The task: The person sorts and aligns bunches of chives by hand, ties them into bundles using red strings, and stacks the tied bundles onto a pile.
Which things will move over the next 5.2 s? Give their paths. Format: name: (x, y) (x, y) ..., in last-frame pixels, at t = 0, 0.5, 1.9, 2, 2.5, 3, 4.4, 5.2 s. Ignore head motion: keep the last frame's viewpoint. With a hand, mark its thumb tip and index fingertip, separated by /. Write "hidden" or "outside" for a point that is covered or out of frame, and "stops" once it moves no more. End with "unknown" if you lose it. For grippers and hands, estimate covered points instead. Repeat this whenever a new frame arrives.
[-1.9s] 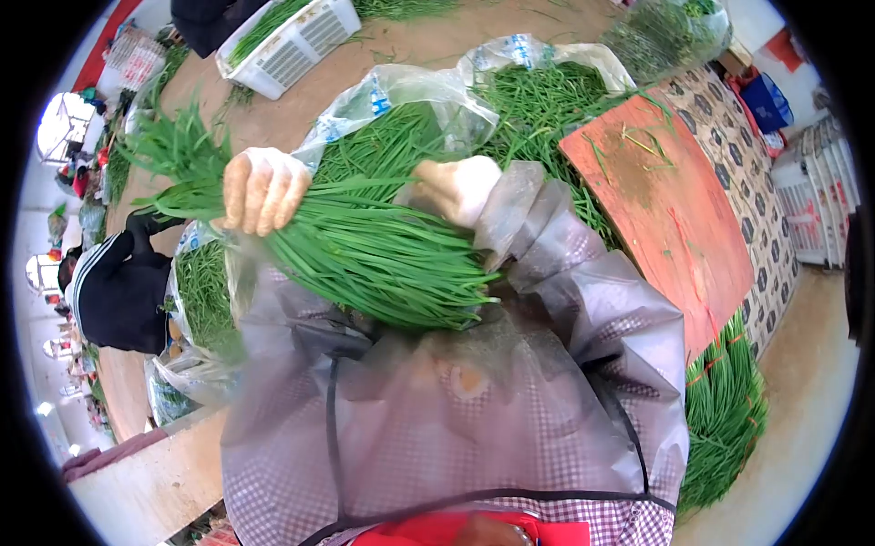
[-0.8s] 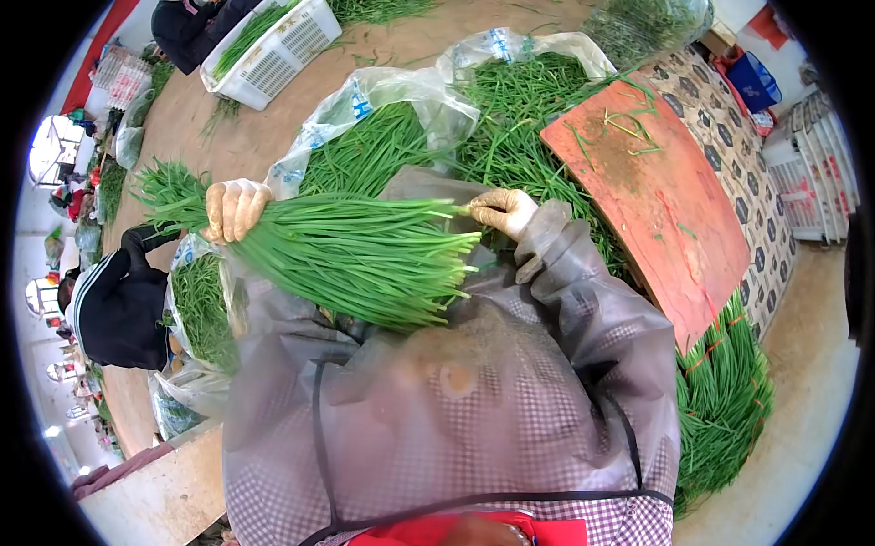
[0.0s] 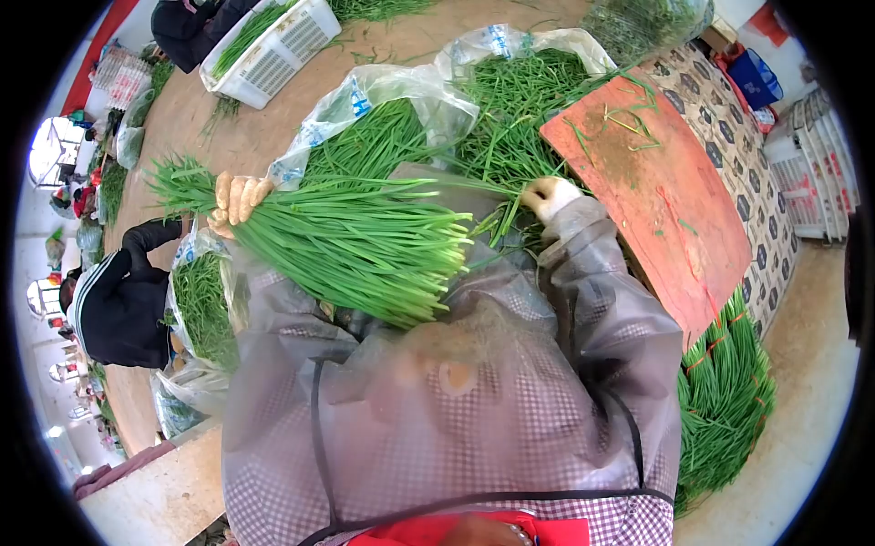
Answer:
bunch of green chives: (332, 239) (334, 230) (348, 196) (351, 195) (354, 191) (360, 185) (372, 182) (373, 180)
left hand: (219, 217)/(222, 211) (221, 206)/(221, 199) (245, 183)/(247, 175) (247, 183)/(250, 174) (255, 185)/(260, 182) (262, 191)/(268, 186) (279, 196)/(288, 192) (284, 197)/(293, 191)
right hand: (529, 202)/(531, 197) (501, 220)/(492, 215) (521, 217)/(512, 188) (487, 228)/(475, 199) (497, 222)/(493, 207) (467, 251)/(454, 237) (448, 234)/(440, 214) (475, 187)/(462, 185)

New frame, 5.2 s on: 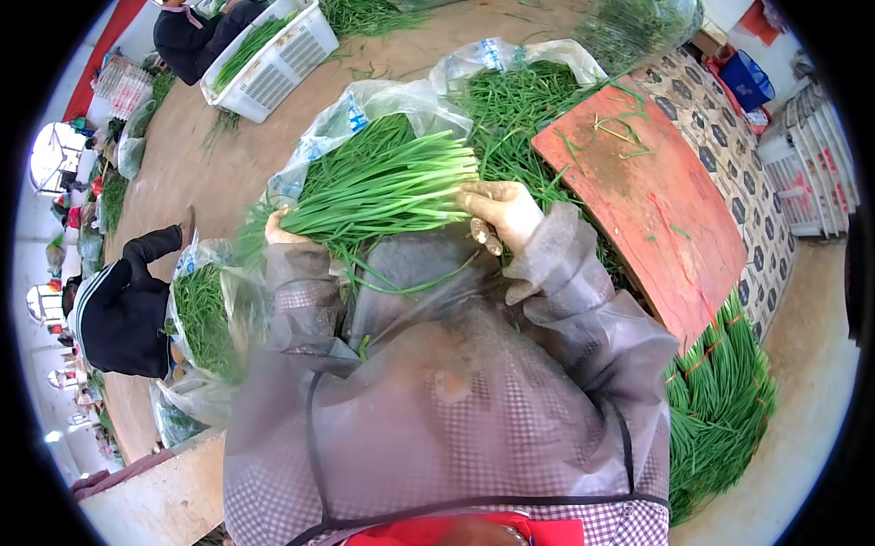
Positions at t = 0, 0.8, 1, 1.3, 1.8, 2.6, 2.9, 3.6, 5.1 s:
bunch of green chives: (369, 194) (373, 190) (370, 189) (373, 190) (376, 189) (380, 196) (372, 192) (402, 271) (389, 256)
left hand: (284, 209)/(293, 204) (289, 213)/(305, 203) (289, 214)/(302, 204) (289, 216)/(303, 203) (290, 213)/(302, 206) (288, 215)/(298, 209) (268, 206)/(275, 204) (334, 373)/(361, 356) (395, 178)/(423, 171)
right hand: (465, 198)/(453, 196) (443, 221)/(439, 205) (423, 214)/(420, 201) (434, 223)/(430, 218) (464, 209)/(455, 214) (475, 257)/(488, 216) (497, 191)/(460, 165) (495, 192)/(471, 190) (448, 155)/(422, 141)

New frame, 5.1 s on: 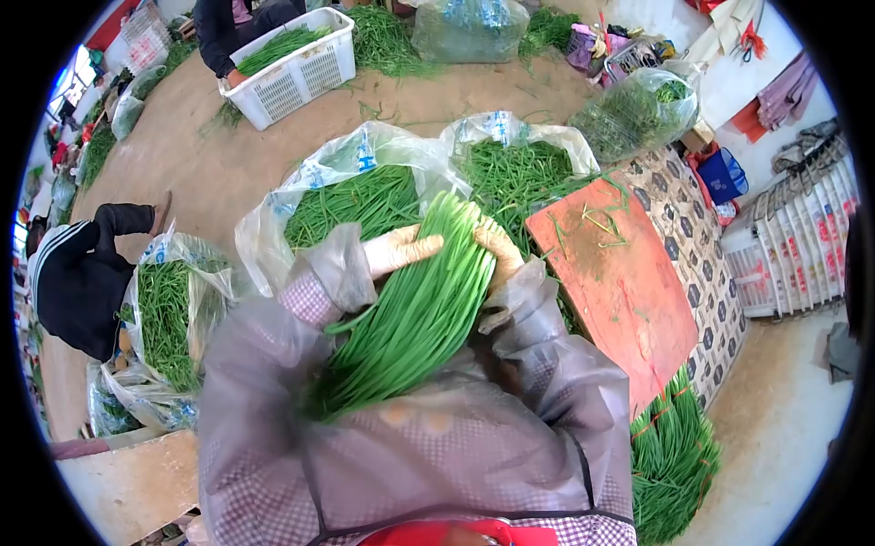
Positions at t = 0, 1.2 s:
left hand: (440, 240)/(452, 236) (457, 217)/(478, 200)
right hand: (485, 231)/(457, 209) (466, 251)/(449, 218)

